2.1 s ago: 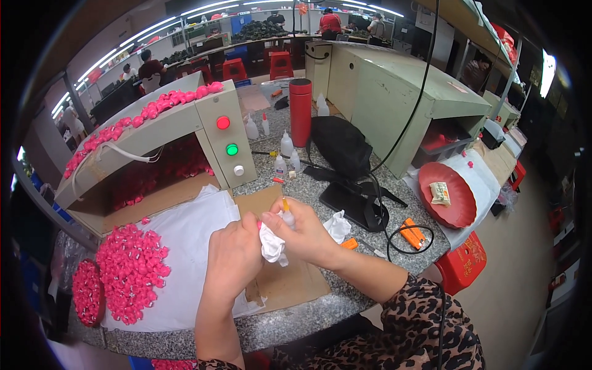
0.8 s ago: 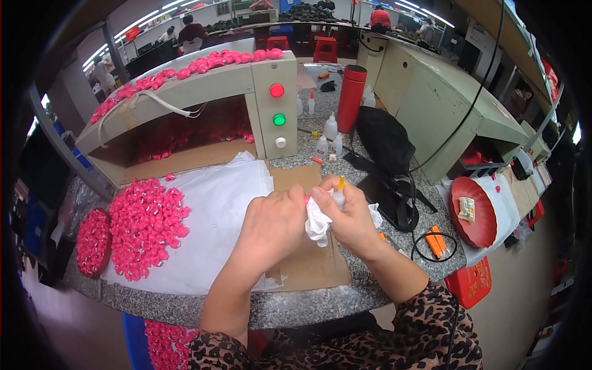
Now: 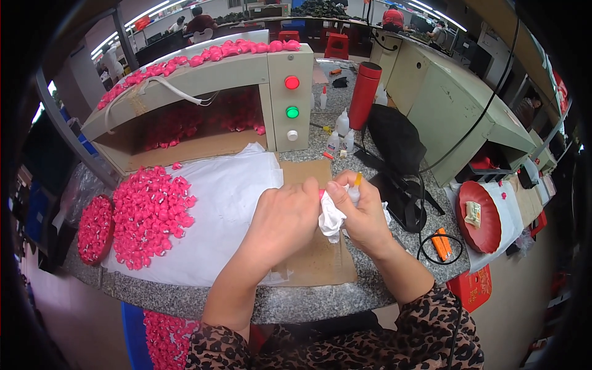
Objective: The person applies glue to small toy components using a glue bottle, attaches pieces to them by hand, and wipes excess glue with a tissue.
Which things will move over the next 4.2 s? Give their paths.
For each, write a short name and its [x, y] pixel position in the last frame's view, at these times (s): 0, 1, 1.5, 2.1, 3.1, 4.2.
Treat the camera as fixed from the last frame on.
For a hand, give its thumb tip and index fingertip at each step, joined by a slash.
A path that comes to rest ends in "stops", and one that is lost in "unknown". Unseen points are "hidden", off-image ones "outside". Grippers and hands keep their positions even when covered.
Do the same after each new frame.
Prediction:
glue bottle with yellow nozzle: [353, 193] [354, 181] [355, 182] [357, 200] [355, 208] [368, 171]
crumpled white tissue: [331, 217] [340, 221] [343, 222] [338, 240] [336, 246] [344, 210]
small pink toy component: [321, 193] [321, 191] [323, 192] [314, 196] [316, 203] [308, 186]
left hand: [313, 206]/[307, 199] [334, 207]/[312, 196] [336, 208]/[313, 197] [316, 212]/[321, 192] [313, 217]/[333, 184] [316, 203]/[312, 181]
right hand: [332, 187]/[333, 196] [337, 176]/[330, 185] [338, 180]/[332, 188] [334, 206]/[328, 205] [329, 217]/[327, 214] [361, 175]/[338, 171]

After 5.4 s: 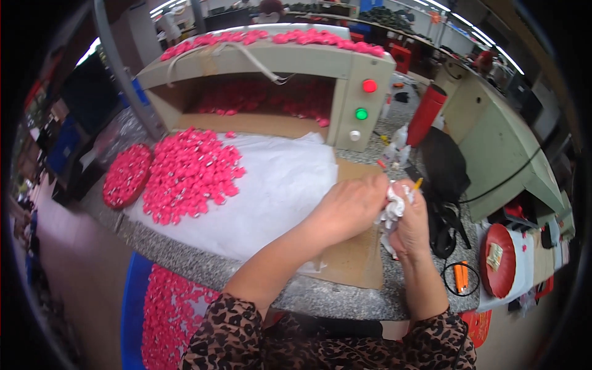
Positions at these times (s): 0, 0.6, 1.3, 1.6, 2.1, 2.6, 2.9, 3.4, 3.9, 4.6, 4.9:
glue bottle with yellow nozzle: [412, 192] [404, 190] [390, 194] [386, 198] [383, 206] [382, 201] [387, 197] [382, 201] [395, 228] [393, 226] [389, 226]
crumpled white tissue: [394, 209] [386, 203] [377, 209] [379, 217] stops
small pink toy component: hidden hidden hidden hidden hidden hidden [279, 110] [343, 199] [351, 228] stops
left hand: [381, 199]/[373, 191] [376, 196]/[371, 189] [263, 156]/[251, 154] [223, 131]/[221, 127] [304, 102]/[302, 100] [300, 97]/[296, 95] [284, 110]/[286, 112] [347, 206]/[354, 199] [355, 236]/[363, 230] [357, 235]/[363, 233] [358, 232]/[364, 231]
right hand: [399, 186]/[395, 191] [394, 179]/[393, 187] [377, 193]/[379, 192] [371, 206]/[378, 192] [369, 206]/[372, 203] [369, 202]/[371, 196] [375, 195]/[379, 190] [385, 187]/[372, 180] [400, 220]/[390, 212] [400, 218]/[388, 210] [397, 220]/[384, 212]

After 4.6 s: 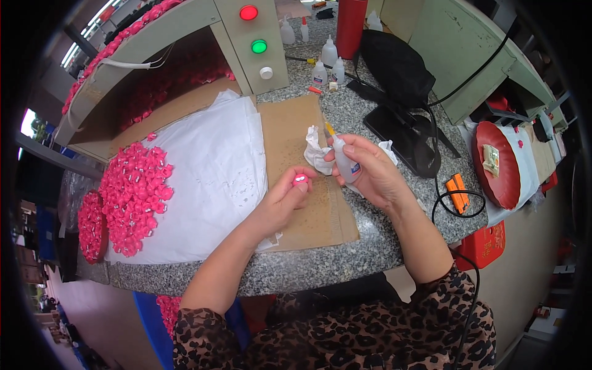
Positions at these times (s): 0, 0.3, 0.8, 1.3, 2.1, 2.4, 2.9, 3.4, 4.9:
glue bottle with yellow nozzle: [346, 161] [340, 163] [349, 149] [351, 153] [349, 159] [348, 161] [343, 170] [346, 161] [354, 152]
right hand: [350, 148]/[333, 143] [346, 152]/[329, 147] [350, 150]/[347, 139] [355, 148]/[349, 146] [344, 158]/[345, 154] [341, 161]/[344, 156] [333, 174]/[343, 163] [346, 153]/[344, 155] [362, 139]/[356, 146]

